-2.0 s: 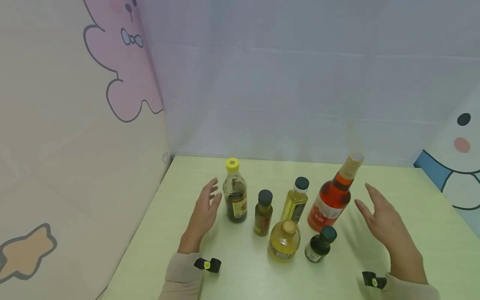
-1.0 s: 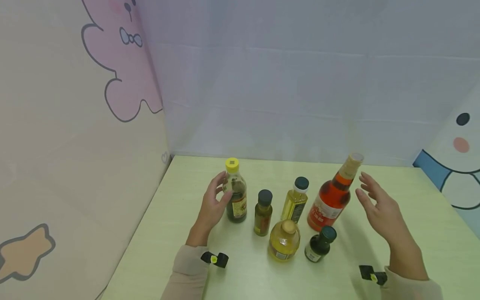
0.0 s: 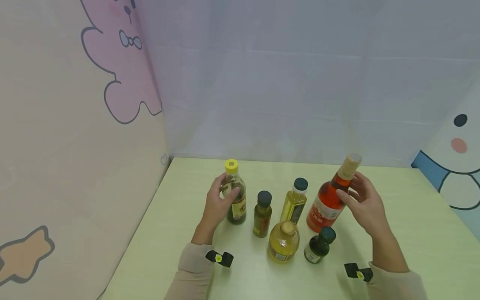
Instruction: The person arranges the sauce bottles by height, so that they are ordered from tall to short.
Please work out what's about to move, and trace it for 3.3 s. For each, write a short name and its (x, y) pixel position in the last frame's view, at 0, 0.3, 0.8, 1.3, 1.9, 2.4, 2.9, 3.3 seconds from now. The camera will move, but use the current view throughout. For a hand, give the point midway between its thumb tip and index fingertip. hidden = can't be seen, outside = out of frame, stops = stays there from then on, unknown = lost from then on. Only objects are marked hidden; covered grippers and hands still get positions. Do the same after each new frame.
tall red vinegar bottle: (331, 199) (330, 199) (331, 199) (331, 200) (327, 193) (321, 184) (313, 177) (304, 168)
right hand: (343, 179) (341, 179) (340, 179) (340, 178) (338, 170) (327, 161) (319, 155) (309, 146)

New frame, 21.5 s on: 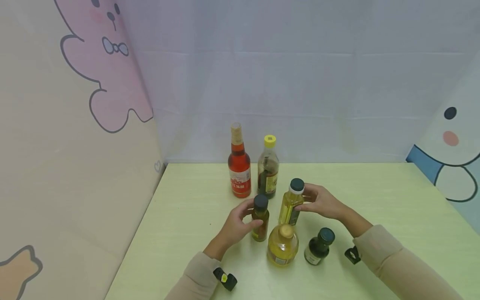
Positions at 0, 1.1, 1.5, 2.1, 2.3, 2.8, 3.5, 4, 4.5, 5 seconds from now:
square yellow oil bottle with dark cap: (292, 204) (295, 201) (296, 198) (296, 189) (297, 185) (296, 180) (297, 175) (294, 174) (290, 174) (287, 174)
right hand: (292, 200) (295, 196) (296, 193) (297, 184) (297, 180) (296, 174) (296, 169) (295, 168) (290, 168) (288, 167)

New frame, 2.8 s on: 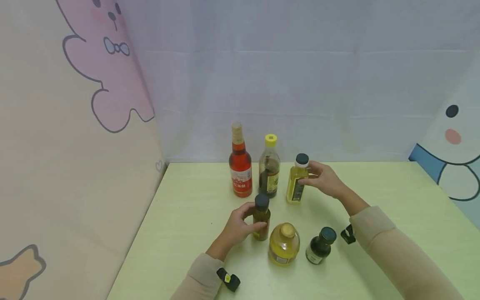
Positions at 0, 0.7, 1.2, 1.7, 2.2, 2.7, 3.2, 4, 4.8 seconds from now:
square yellow oil bottle with dark cap: (297, 179) (298, 174) (295, 173) (291, 173) stops
small olive-brown bottle with black cap: (261, 218) (262, 219) (261, 219) (262, 220) (261, 220) (261, 220) (261, 219) (262, 215) (270, 207)
left hand: (263, 215) (263, 215) (263, 215) (263, 215) (263, 216) (263, 216) (264, 215) (264, 209) (271, 202)
right hand: (298, 173) (298, 168) (296, 168) (291, 167) (289, 167) (288, 167) (289, 166) (298, 172) (309, 186)

